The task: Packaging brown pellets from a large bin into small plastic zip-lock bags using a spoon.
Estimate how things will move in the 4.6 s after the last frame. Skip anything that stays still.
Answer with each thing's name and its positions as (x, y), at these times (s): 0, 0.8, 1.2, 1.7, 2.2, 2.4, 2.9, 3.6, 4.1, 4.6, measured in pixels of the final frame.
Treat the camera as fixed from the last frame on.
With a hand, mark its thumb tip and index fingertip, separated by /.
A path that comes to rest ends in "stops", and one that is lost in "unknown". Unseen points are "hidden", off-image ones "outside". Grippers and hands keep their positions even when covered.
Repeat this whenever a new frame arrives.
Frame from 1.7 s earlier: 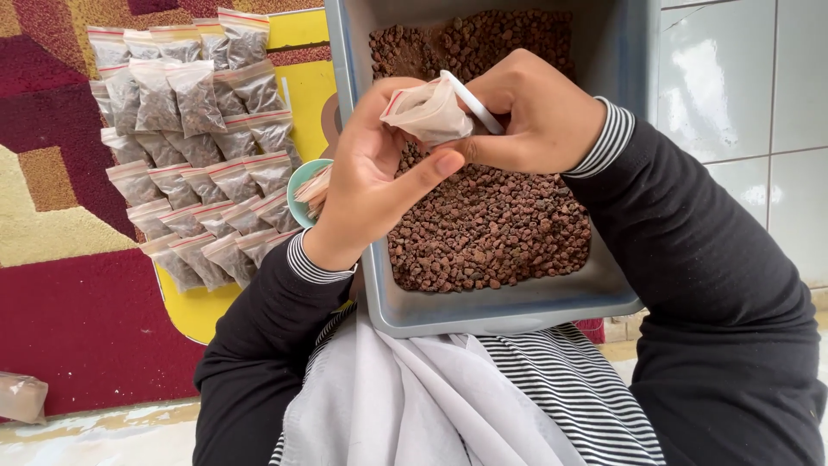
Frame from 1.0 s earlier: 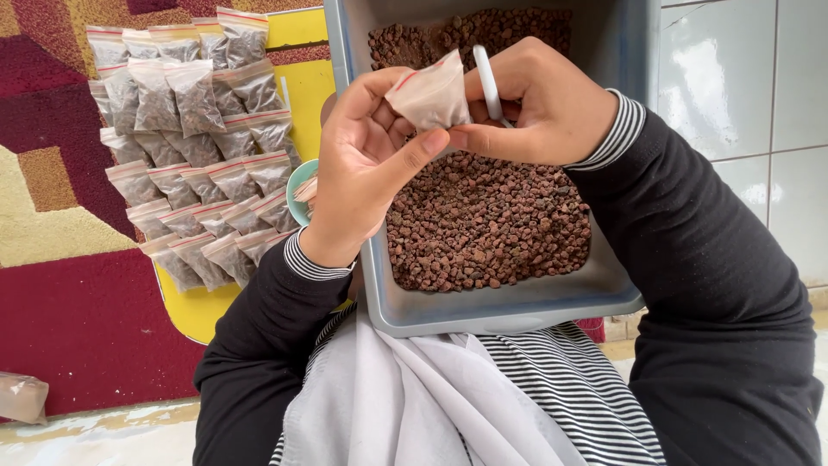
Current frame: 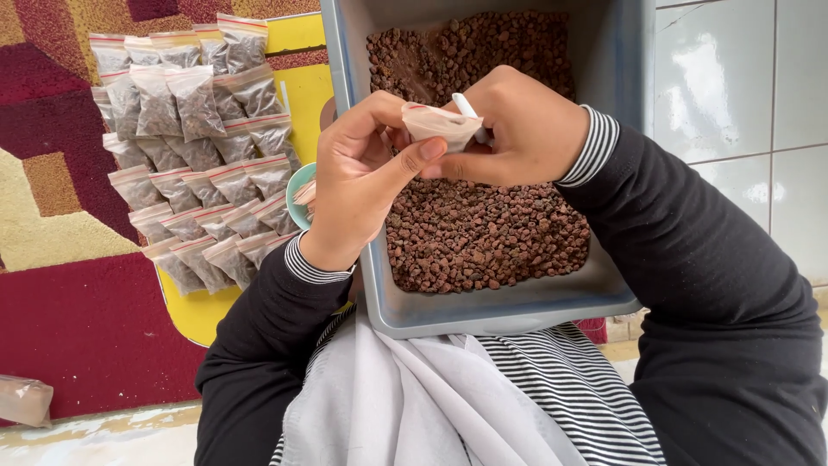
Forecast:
white plastic spoon: (470, 114) (448, 118) (506, 53) (453, 97) (431, 96) (433, 100) (426, 104) (519, 27) (557, 86) (544, 170)
small zip-lock bag with pellets: (440, 129) (446, 137) (435, 131) (439, 161) (460, 171) (456, 172) (456, 172) (464, 225) (468, 218) (462, 200)
left hand: (442, 154)/(430, 127) (449, 154)/(452, 127) (441, 142)/(451, 101) (459, 173)/(464, 146) (479, 205)/(473, 154) (478, 201)/(469, 161) (478, 201)/(468, 167) (477, 250)/(482, 219) (490, 238)/(488, 211) (479, 210)/(485, 189)
right hand: (440, 174)/(459, 160) (441, 181)/(463, 171) (468, 71)/(436, 89) (446, 131)/(444, 121) (446, 154)/(444, 139) (446, 155)/(445, 142) (424, 130)/(431, 122) outside (604, 2)/(549, 40) (556, 145)/(511, 154)

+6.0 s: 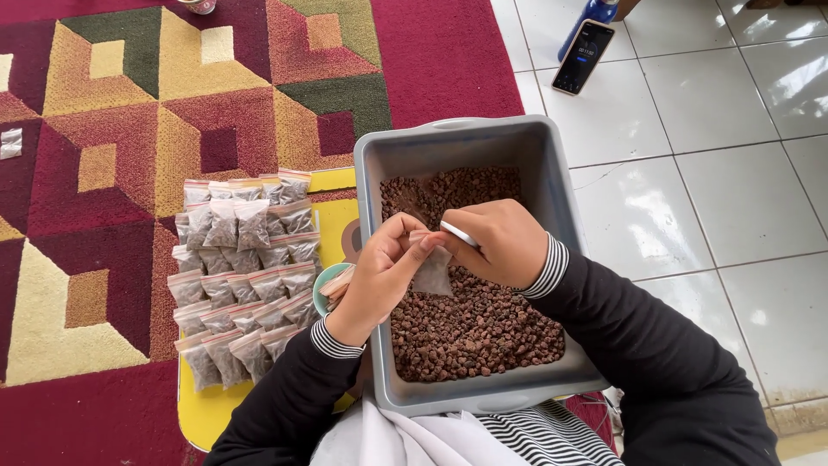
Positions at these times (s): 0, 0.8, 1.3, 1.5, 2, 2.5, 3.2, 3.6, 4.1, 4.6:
white plastic spoon: (463, 237) (470, 242) (475, 235) (471, 232) (474, 232) (467, 242) (462, 227) (468, 222) (470, 220) (469, 230)
small zip-lock bag with pellets: (432, 264) (433, 251) (434, 249) (427, 233) (436, 247) (428, 253) (427, 249) (432, 247) (442, 253) (445, 261)
left hand: (431, 236)/(436, 241) (433, 247)/(443, 243) (440, 255)/(451, 261) (442, 247)/(445, 229) (428, 236)/(448, 243) (420, 231)/(443, 252) (419, 229)/(449, 237) (421, 232)/(444, 224) (443, 247)/(430, 265) (437, 250)/(440, 274)
right hand: (441, 226)/(459, 242) (442, 234)/(462, 257) (444, 236)/(463, 255) (439, 231)/(463, 250) (448, 237)/(453, 249) (444, 252)/(444, 260) (437, 247)/(436, 251) (439, 240)/(435, 248) (438, 234)/(442, 252) (438, 247)/(447, 263)

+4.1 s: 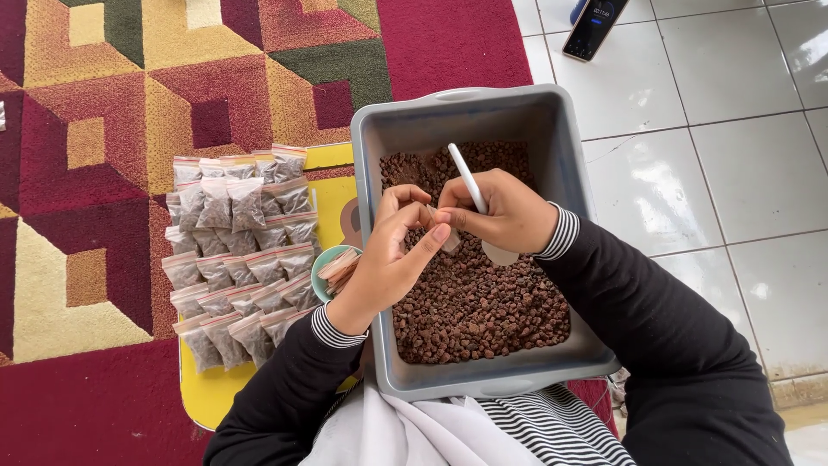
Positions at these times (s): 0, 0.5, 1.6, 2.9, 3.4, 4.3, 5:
white plastic spoon: (476, 195) (474, 206) (439, 204) (439, 220) (494, 199) (538, 272) (461, 241)
small zip-lock bag with pellets: (445, 232) (449, 239) (437, 247) (440, 259) (449, 261) (451, 264) (440, 244)
left hand: (446, 226)/(432, 244) (440, 228)/(443, 253) (432, 241)/(418, 253) (437, 246)/(421, 258) (443, 258)/(426, 266) (444, 262)/(429, 268) (434, 243)/(420, 253)
right hand: (441, 211)/(445, 230) (441, 224)/(450, 242) (436, 227)/(435, 217) (432, 224)/(438, 236) (498, 151)/(490, 174) (489, 270)/(502, 253) (441, 269)/(464, 247)

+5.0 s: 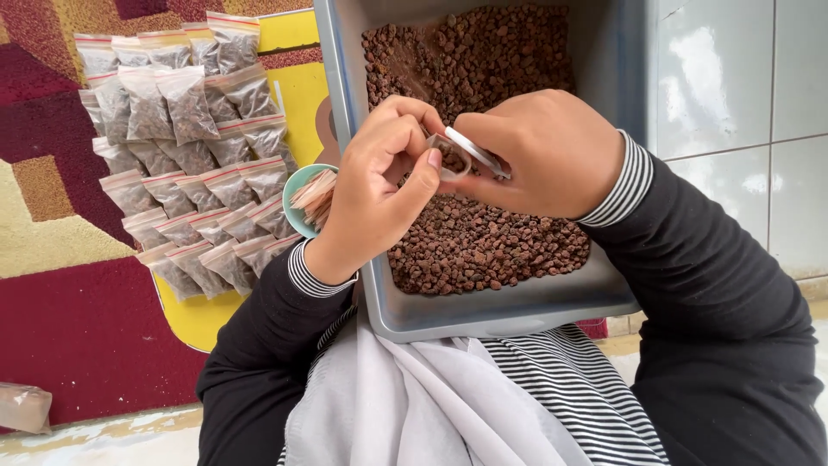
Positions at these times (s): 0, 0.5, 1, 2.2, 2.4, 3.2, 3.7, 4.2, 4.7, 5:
white plastic spoon: (479, 153) (504, 130) (518, 123) (543, 118) (527, 130) (463, 100) (443, 110) (493, 105) (562, 78) (600, 135)
small zip-lock bag with pellets: (449, 159) (453, 156) (456, 161) (457, 152) (452, 165) (464, 170) (458, 167) (448, 160) (462, 181) (462, 181)
left hand: (441, 161)/(421, 176) (451, 157)/(439, 152) (457, 166)/(468, 147) (465, 184)/(468, 148) (483, 195)/(459, 161) (475, 190)/(483, 164) (478, 188)/(482, 144) (470, 174)/(469, 155) (482, 199)/(477, 177) (484, 198)/(477, 177)
right hand: (449, 191)/(482, 160) (471, 159)/(478, 142) (473, 161)/(484, 151) (473, 121)/(494, 143) (470, 134)/(479, 153) (459, 131)/(461, 120) (461, 164)/(448, 147) (488, 46)/(482, 84) (635, 10)/(600, 17) (623, 139)/(579, 100)

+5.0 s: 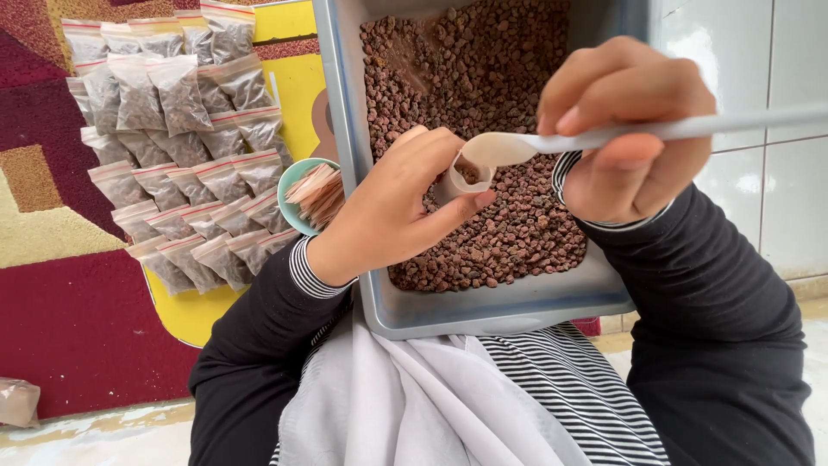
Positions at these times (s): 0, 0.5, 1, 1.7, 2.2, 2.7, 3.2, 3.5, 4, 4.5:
white plastic spoon: (608, 136) (480, 132) (503, 141) (518, 142) (477, 146) (484, 106) (500, 94) (563, 46) (393, 104) (216, 74)
small zip-lock bag with pellets: (464, 180) (443, 174) (447, 164) (459, 160) (479, 166) (481, 139) (488, 128) (478, 94) (338, 127) (219, 111)
left hand: (486, 197)/(479, 176) (475, 194)/(448, 165) (455, 165)/(463, 156) (481, 189)/(497, 167) (480, 195)/(480, 188) (466, 169)/(476, 159) (462, 166)/(474, 150) (445, 164)/(447, 132) (305, 179)/(297, 147) (201, 147)/(180, 140)
right hand: (633, 141)/(587, 100) (451, 175)/(487, 149) (461, 152)/(483, 149) (464, 158)/(494, 153) (450, 164)/(503, 171) (444, 180)/(477, 165) (459, 139)/(455, 166) (482, 121)/(504, 108) (357, 138)/(365, 105) (217, 99)/(237, 71)

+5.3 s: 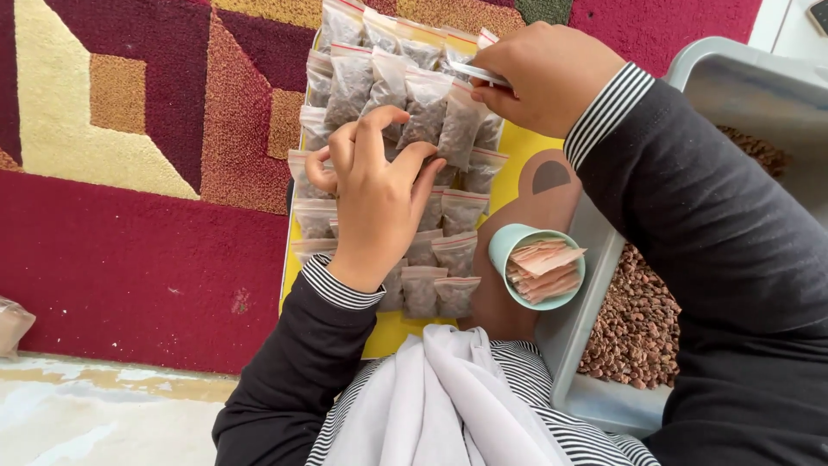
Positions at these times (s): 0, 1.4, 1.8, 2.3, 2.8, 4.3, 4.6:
white plastic spoon: (481, 74) (543, 267) (532, 277) (663, 350) (724, 378) (811, 257) (790, 267)
small zip-lock bag with pellets: (461, 124) (478, 132) stops
empty small zip-lock bag: hidden hidden (538, 252) (603, 309) (680, 340) (726, 306) (717, 304)
left hand: (437, 160)/(432, 155) (536, 270)/(541, 252) (528, 271)/(542, 256) (561, 301)/(575, 261) (651, 342)/(686, 340) (709, 292)/(721, 284) (705, 275)/(713, 260)
right hand: (485, 87)/(505, 82) (574, 276)/(577, 263) (574, 279)/(580, 270) (662, 333)/(649, 300) (719, 361)/(733, 347) (758, 270)/(755, 275) (728, 306)/(756, 290)

